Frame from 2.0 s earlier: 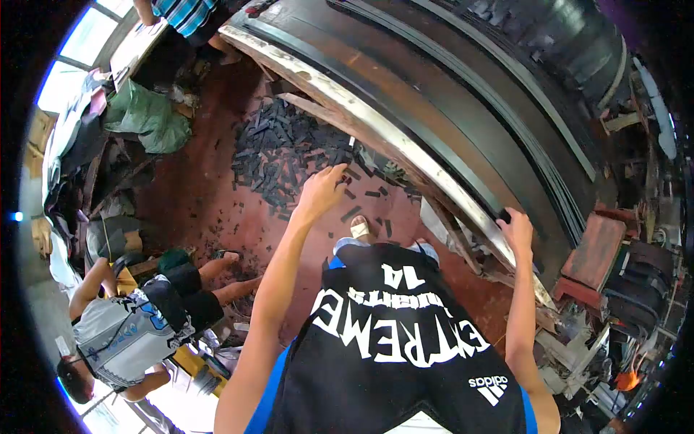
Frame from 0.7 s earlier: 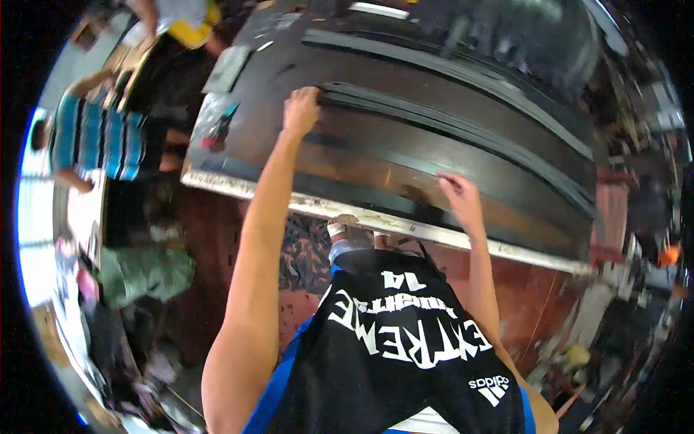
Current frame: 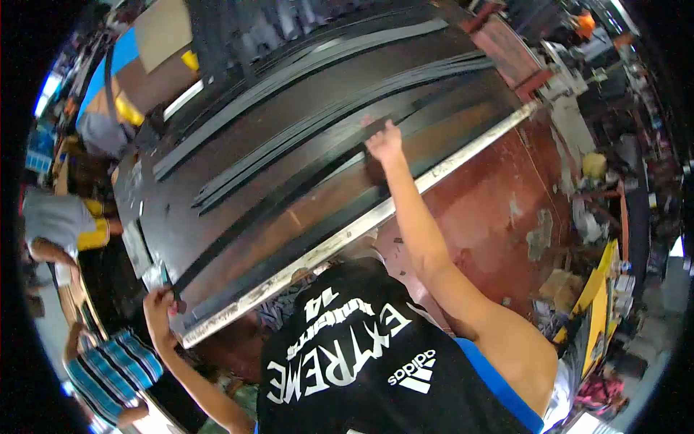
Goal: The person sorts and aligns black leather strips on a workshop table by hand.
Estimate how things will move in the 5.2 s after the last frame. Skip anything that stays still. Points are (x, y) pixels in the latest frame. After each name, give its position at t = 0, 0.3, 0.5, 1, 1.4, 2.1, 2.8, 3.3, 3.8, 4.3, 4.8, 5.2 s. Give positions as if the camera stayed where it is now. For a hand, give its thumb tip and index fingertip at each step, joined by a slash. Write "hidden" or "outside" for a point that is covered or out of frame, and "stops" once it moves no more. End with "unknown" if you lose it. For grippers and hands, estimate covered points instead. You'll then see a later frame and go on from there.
long black strip marked XL: (309, 177) (339, 182) (369, 188) (378, 188) (379, 191) (375, 196) (346, 217) (353, 213) (354, 210) (376, 198) (380, 193) (381, 193)
left hand: (168, 295)/(169, 292) (166, 323)/(166, 318) (176, 323)/(176, 319) (181, 327)/(182, 321) (182, 334)/(181, 330) (183, 325)/(182, 322) (206, 306)/(196, 298) (291, 258)/(288, 239) stops
right hand: (392, 120)/(376, 117) (476, 94)/(468, 91) (495, 106)/(494, 107) (484, 122)/(489, 125) (485, 124)/(490, 127) (483, 127)/(486, 131) (427, 176)/(414, 157) (425, 172)/(416, 159) (427, 171)/(417, 158) (433, 167)/(423, 154) (486, 135)/(476, 124) (495, 131)/(486, 120)

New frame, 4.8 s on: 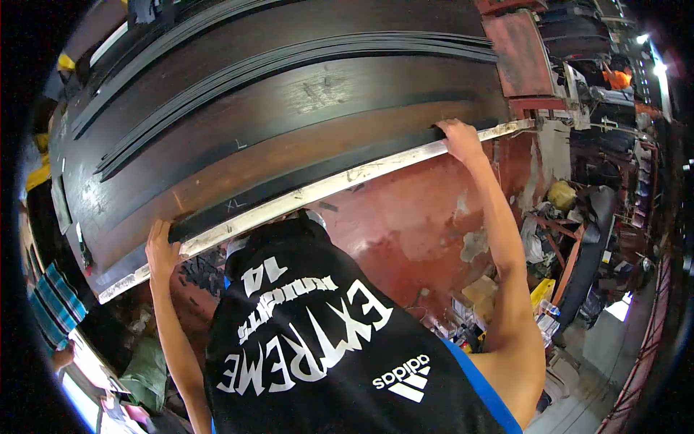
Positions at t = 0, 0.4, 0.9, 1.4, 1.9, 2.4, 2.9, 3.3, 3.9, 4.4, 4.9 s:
long black strip marked XL: (276, 186) (278, 186) (275, 187) (250, 196) (171, 243) (141, 267) (133, 278) (134, 279) (135, 267) (139, 257) (134, 260)
knife with teal blade: (85, 251) (85, 251) (85, 251) (85, 251) (85, 251) (85, 251) (85, 251) (85, 251) (82, 246) (85, 293) (102, 309)
left hand: (172, 243)/(169, 221) (173, 243)/(169, 222) (173, 244)/(168, 223) (178, 243)/(171, 222) (112, 286)/(99, 274) (104, 312)/(103, 307) (138, 325)/(138, 321) (100, 311)/(98, 306) (88, 255)/(82, 253) (89, 304)/(91, 301) (107, 320)/(103, 311)
right hand: (444, 142)/(438, 125) (459, 140)/(454, 122) (487, 131)/(479, 116) (486, 133)/(479, 110) (186, 220)/(187, 195) (120, 277)/(105, 264) (119, 278)/(107, 264) (118, 281)/(109, 268) stops

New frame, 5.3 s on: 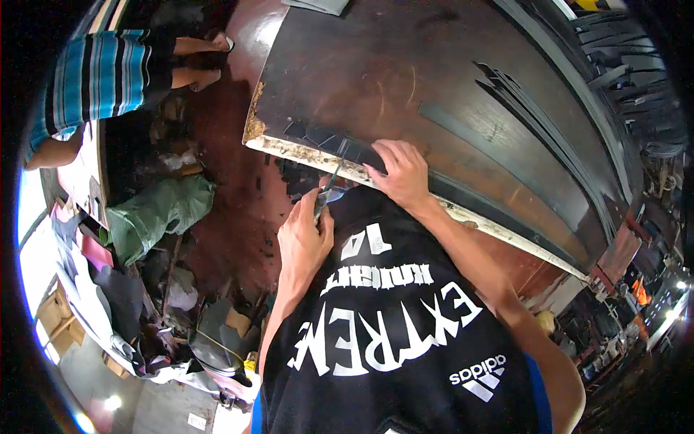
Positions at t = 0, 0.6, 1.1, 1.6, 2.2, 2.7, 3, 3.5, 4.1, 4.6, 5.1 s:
knife with teal blade: (327, 187) (330, 188) (343, 185) (348, 179) (356, 167) (359, 159) (358, 154) (353, 168) (354, 166) (357, 163) (357, 161)
left hand: (325, 210)/(318, 190) (327, 211)/(321, 189) (336, 211)/(335, 183) (345, 208)/(345, 178) (353, 198)/(352, 170) (355, 199)/(354, 159) (359, 207)/(355, 152) (349, 205)/(349, 166) (346, 209)/(350, 168) (351, 207)/(354, 159) (348, 203)/(353, 163)

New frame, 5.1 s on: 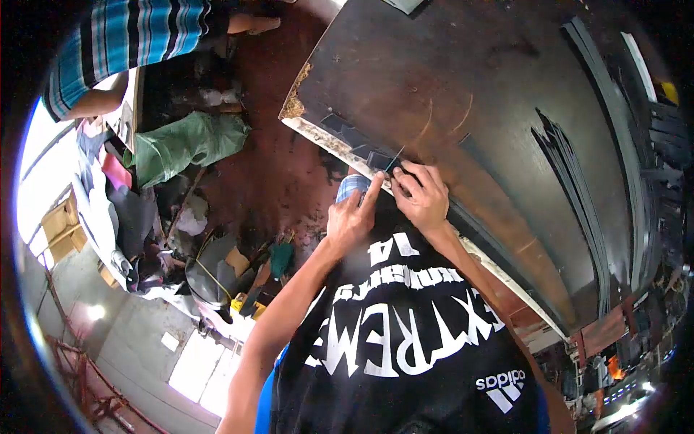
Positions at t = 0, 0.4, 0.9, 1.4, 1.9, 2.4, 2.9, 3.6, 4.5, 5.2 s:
long black strip marked XL: (486, 239) (482, 243) (488, 238) (484, 237) (479, 243) (481, 235) (472, 256) (476, 252) (480, 246) (486, 234)
knife with teal blade: (386, 170) (377, 181) (379, 181) (379, 178) (372, 187) (376, 178) (367, 183) (353, 163) (377, 180) (384, 172)
left hand: (366, 206)/(380, 174) (358, 219)/(372, 183) (359, 226)/(376, 181) (363, 217)/(373, 180) (355, 224)/(368, 188) (363, 221)/(373, 178) (354, 214)/(365, 184) (334, 193)/(350, 165) (364, 210)/(374, 182) (371, 211)/(378, 175)

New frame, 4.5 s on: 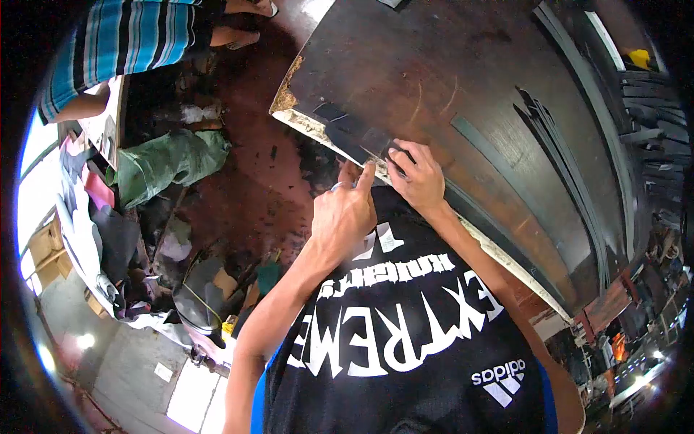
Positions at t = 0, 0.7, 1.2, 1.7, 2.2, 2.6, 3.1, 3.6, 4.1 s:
long black strip marked XL: (484, 218) (487, 206) (487, 204) (489, 194) (487, 203) (486, 210) stops
left hand: (364, 191)/(372, 162) (372, 190)/(376, 153) (371, 191)/(376, 155) (374, 192)/(381, 149) (363, 193)/(373, 160) (363, 192)/(374, 158) (371, 192)/(378, 153) (361, 189)/(372, 160) (365, 196)/(376, 161)

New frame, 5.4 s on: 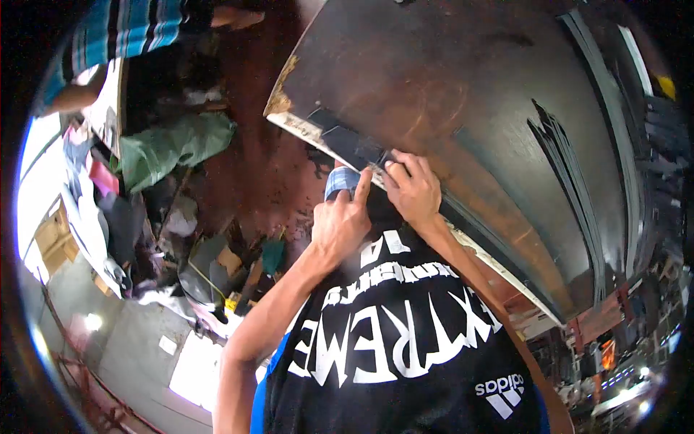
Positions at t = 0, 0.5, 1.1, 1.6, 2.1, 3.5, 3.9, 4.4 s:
long black strip marked XL: (479, 229) (473, 236) (476, 235) (469, 250) (468, 250) (468, 249) (454, 265) (461, 316)
knife with teal blade: (373, 166) (370, 171) (369, 176) (359, 181) (362, 181) (318, 146) (265, 189) (266, 209)
left hand: (358, 206)/(368, 168) (356, 208)/(365, 173) (357, 213)/(365, 178) (347, 207)/(352, 185) (358, 213)/(355, 190) (304, 164)/(319, 138) (264, 219)/(265, 202) (269, 227)/(262, 213)
right hand: (389, 173)/(390, 166) (386, 175)/(389, 166) (388, 174)/(390, 165) (386, 173)/(390, 165) (388, 172)/(390, 163) (387, 170)/(391, 163) (385, 170)/(392, 146) (416, 233)/(436, 212)

